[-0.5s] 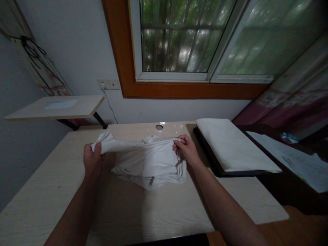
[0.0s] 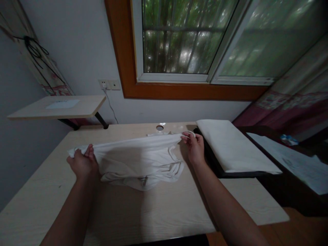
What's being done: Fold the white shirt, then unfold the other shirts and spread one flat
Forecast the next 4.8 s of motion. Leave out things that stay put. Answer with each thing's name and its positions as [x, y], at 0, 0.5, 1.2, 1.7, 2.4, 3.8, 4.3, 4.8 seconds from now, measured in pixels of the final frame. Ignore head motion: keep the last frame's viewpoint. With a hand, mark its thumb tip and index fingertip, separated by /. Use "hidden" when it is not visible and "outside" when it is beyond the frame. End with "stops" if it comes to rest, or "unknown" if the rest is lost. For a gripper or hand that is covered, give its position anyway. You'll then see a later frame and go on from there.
crumpled white shirt: [139, 160] [143, 161] [144, 166] [140, 172] [135, 173] [142, 160] stops
left hand: [83, 150]/[76, 151] [102, 147]/[101, 142] [137, 169]/[141, 171] [127, 159]/[136, 154] [114, 155]/[117, 147] [115, 155]/[115, 151] [124, 158]/[128, 156] [123, 151]/[125, 156]
right hand: [192, 134]/[193, 136] [184, 139]/[190, 135] [161, 160]/[157, 157] [160, 164]/[160, 169] [160, 172]/[160, 169] [167, 154]/[166, 153] [168, 152]/[167, 152] [169, 157]/[169, 155]

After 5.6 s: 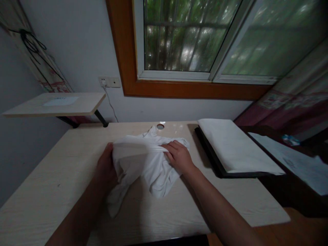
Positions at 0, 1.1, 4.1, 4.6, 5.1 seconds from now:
crumpled white shirt: [142, 160] [151, 146] hidden hidden [47, 172]
left hand: [116, 145]/[119, 148] [132, 155]/[132, 150] unknown
right hand: [164, 151]/[161, 147] [172, 107]/[171, 118] [141, 169]/[134, 167] [140, 169]/[134, 167] [150, 153]/[147, 147]

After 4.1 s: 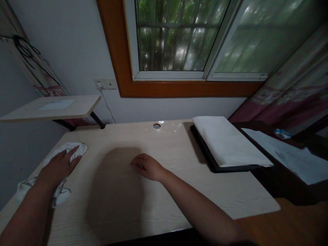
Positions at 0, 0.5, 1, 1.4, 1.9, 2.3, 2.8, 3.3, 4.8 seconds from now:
smooth off-white shirt: [227, 141] [227, 141] [227, 141] [227, 141] [227, 141] [226, 141] [191, 138] [144, 162] [134, 162]
right hand: [137, 168]/[130, 166] [136, 167]/[130, 166] [146, 152]/[143, 146] [188, 135]/[191, 133] [211, 135]/[197, 131] [206, 136]/[193, 133] [174, 135]/[161, 142] [157, 145]/[158, 150] [151, 155]/[148, 151]

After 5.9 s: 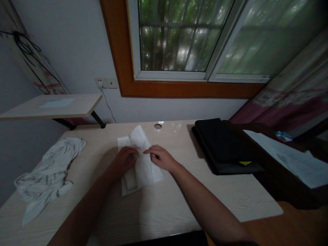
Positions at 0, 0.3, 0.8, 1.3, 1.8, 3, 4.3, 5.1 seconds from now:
smooth off-white shirt: [140, 164] [140, 162] [147, 158] [139, 155] stops
left hand: [135, 159]/[137, 154] [131, 157]/[133, 154] [122, 157]/[126, 148] [110, 151]/[110, 142] [111, 151]/[110, 141] [123, 158]/[126, 155] [122, 156]/[125, 148] [126, 161]/[131, 152]
right hand: [153, 156]/[143, 154] [157, 153]/[148, 151] [179, 138]/[173, 137] [173, 141]/[168, 141] [164, 146]/[160, 146] stops

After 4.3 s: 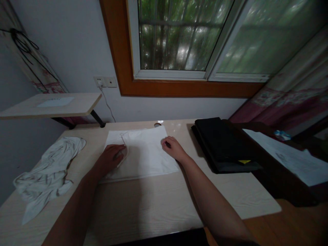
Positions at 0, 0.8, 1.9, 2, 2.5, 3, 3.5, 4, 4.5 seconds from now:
smooth off-white shirt: [139, 154] [138, 154] [141, 157] [142, 158] [140, 163] [140, 163] [140, 162] [137, 163] [133, 165]
left hand: [122, 155]/[125, 147] [126, 160]/[131, 151] [125, 157]/[132, 152] [124, 157]/[131, 152] [122, 154]/[129, 151] [125, 156]/[129, 151] [126, 155]/[129, 150] [125, 154]/[127, 145] [126, 153]/[127, 143]
right hand: [164, 145]/[162, 145] [164, 144]/[161, 145] [163, 143]/[161, 143] [163, 143]/[163, 144] [160, 145]/[159, 143] [161, 146]/[160, 140] [163, 146]/[163, 142] [159, 153]/[162, 154] [154, 155]/[152, 159]

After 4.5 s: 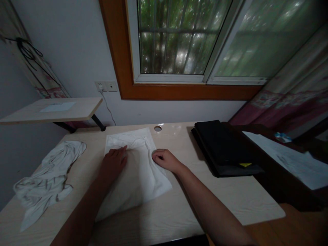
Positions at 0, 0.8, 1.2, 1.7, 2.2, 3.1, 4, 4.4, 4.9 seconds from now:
smooth off-white shirt: [133, 169] [133, 170] [133, 171] [134, 171] [143, 156] [150, 148] [151, 147] [150, 149] [134, 161]
left hand: [126, 157]/[128, 147] [135, 164]/[138, 160] [133, 163]/[134, 162] [129, 162]/[131, 159] [118, 157]/[119, 153] [98, 147]/[94, 143] [136, 165]/[143, 160] [112, 155]/[117, 149] [89, 149]/[83, 145]
right hand: [155, 159]/[153, 163] [147, 162]/[139, 160] [148, 161]/[147, 151] [151, 166]/[149, 162] [164, 149]/[164, 147] [185, 133]/[186, 128] [153, 163]/[149, 160] [168, 143]/[165, 141] [183, 134]/[180, 134]

